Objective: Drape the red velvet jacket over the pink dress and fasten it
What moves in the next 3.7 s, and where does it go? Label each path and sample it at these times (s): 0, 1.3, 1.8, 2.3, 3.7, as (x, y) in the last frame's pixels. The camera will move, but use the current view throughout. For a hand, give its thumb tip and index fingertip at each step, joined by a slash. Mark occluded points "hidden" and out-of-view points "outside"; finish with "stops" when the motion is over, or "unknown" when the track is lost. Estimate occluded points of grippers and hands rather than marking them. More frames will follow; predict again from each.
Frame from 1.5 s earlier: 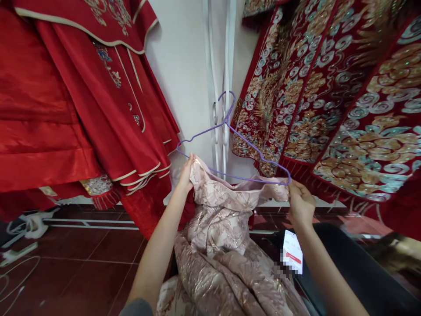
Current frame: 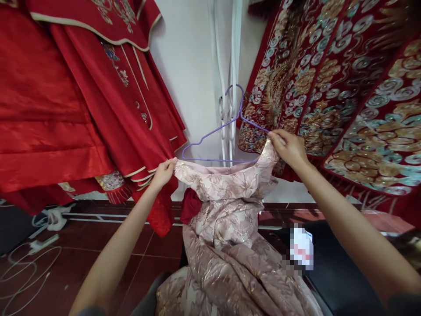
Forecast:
red velvet jacket: (191, 205) (191, 197) (190, 200) (190, 182) (238, 163)
left hand: (178, 158)/(173, 169) (196, 172)/(197, 172) (195, 180)/(197, 179) (190, 148)/(193, 148) (231, 161)/(229, 156)
right hand: (270, 135)/(268, 135) (267, 167)/(263, 169) unknown

